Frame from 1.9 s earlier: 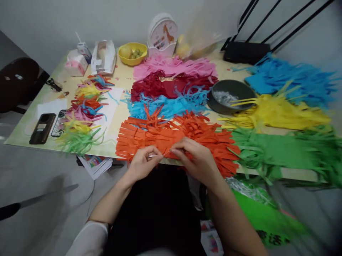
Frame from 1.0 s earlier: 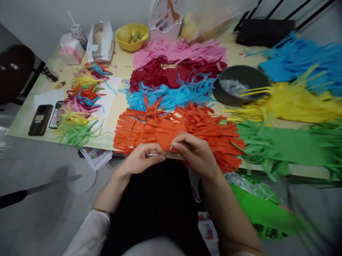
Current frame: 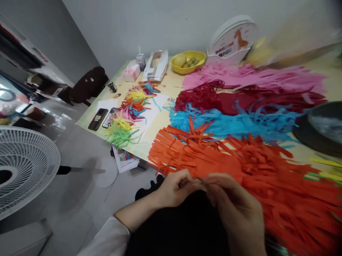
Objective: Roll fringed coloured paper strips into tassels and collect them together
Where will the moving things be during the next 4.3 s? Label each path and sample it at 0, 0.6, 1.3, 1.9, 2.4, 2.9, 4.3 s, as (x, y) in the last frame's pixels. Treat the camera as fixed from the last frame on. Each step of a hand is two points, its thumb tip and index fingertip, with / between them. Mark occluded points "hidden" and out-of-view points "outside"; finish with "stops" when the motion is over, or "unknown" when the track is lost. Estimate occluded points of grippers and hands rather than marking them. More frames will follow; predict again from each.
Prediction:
needle with white string: (203, 185) (203, 191) (198, 190) (195, 187) (198, 182) (207, 177) (250, 149)
bunch of multicoloured paper tassels: (126, 122) (123, 123) (125, 115) (129, 113) (128, 112) (117, 111) (213, 163)
left hand: (205, 190)/(191, 190) (131, 135)/(132, 134) (132, 121)/(135, 118) (135, 116)/(140, 112) (135, 114)/(141, 111) (110, 93)/(109, 94) (224, 151)/(227, 150)
right hand: (208, 184)/(205, 186) (213, 180)/(210, 191) (207, 182)/(204, 192) (202, 177)/(198, 189) (201, 176)/(194, 183) (209, 177)/(202, 178) (263, 151)/(247, 145)

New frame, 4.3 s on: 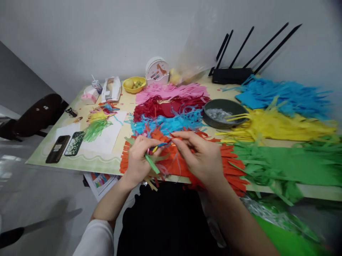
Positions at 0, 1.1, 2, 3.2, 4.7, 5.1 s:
needle with white string: (171, 142) (164, 145) (225, 128) (165, 131) hidden (157, 134)
bunch of multicoloured paper tassels: (153, 158) (154, 157) (141, 153) (148, 154) (144, 152) (149, 155)
left hand: (162, 147)/(163, 146) (162, 147)/(162, 145) (144, 134)/(144, 132) (157, 140)/(156, 137) (143, 142)/(145, 135) (159, 148)/(159, 145)
right hand: (175, 140)/(170, 139) (167, 145)/(165, 141) (249, 114)/(233, 117) (165, 134)/(164, 132) unknown

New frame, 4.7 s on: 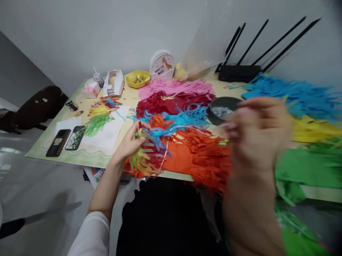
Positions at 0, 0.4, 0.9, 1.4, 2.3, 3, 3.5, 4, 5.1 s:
needle with white string: hidden (165, 130) (170, 137) (170, 137) (169, 139) (163, 133) (157, 128) (169, 124) (163, 138)
bunch of multicoloured paper tassels: (148, 148) (154, 151) (152, 148) (153, 148) (154, 153) (145, 147) (149, 152) (153, 151) (152, 152)
left hand: (148, 138)/(150, 130) (165, 144)/(165, 141) (160, 134)/(159, 132) (161, 135)/(160, 132) (162, 138)/(165, 136) (149, 134)/(150, 136) (162, 142)/(162, 133) (159, 134)/(159, 136) (157, 136)/(160, 133)

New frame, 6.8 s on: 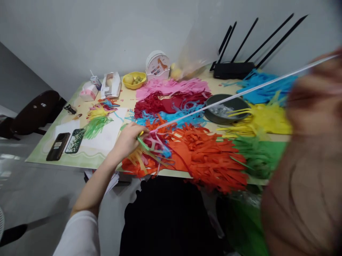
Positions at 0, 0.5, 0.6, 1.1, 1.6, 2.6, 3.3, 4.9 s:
needle with white string: (166, 126) (172, 114) (173, 112) (162, 117) (171, 122) (167, 134) (164, 137) (159, 137)
bunch of multicoloured paper tassels: (150, 144) (140, 137) (142, 142) (146, 140) (142, 136) (151, 148) (154, 148) (151, 149)
left hand: (147, 134)/(150, 135) (139, 114)/(139, 113) (151, 123)/(148, 118) (149, 125)/(153, 124) (122, 122)/(121, 119) (158, 137)/(158, 137) (157, 141)/(161, 142) (156, 139)/(155, 137)

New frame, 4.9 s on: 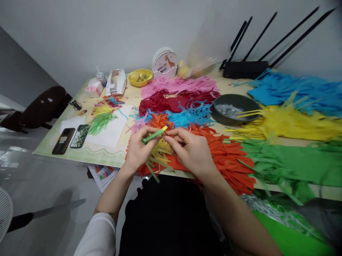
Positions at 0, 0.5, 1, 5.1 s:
needle with white string: (165, 135) (227, 107) (210, 114) (225, 117)
bunch of multicoloured paper tassels: (156, 146) (155, 143) (150, 137) (173, 175)
left hand: (161, 137)/(161, 135) (150, 139)/(156, 136) (148, 122)/(149, 126) unknown
right hand: (167, 137)/(165, 137) (256, 89)/(222, 102) (214, 109)/(207, 104) (228, 110)/(237, 114)

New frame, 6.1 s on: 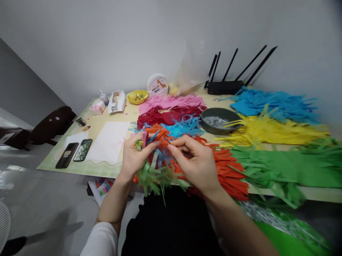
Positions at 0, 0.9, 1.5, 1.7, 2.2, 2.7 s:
needle with white string: (168, 144) (170, 143) (218, 114) (200, 119) (162, 129) (162, 139)
bunch of multicoloured paper tassels: (151, 149) (149, 142) (148, 146) (144, 147) (151, 149) (150, 149)
left hand: (160, 142)/(158, 139) (155, 143)/(163, 138) (160, 141)/(160, 141) (150, 134)/(149, 130) (158, 136)/(156, 142) (154, 136)/(155, 132)
right hand: (170, 146)/(170, 153) (166, 143)/(169, 132) (223, 110)/(222, 119) unknown

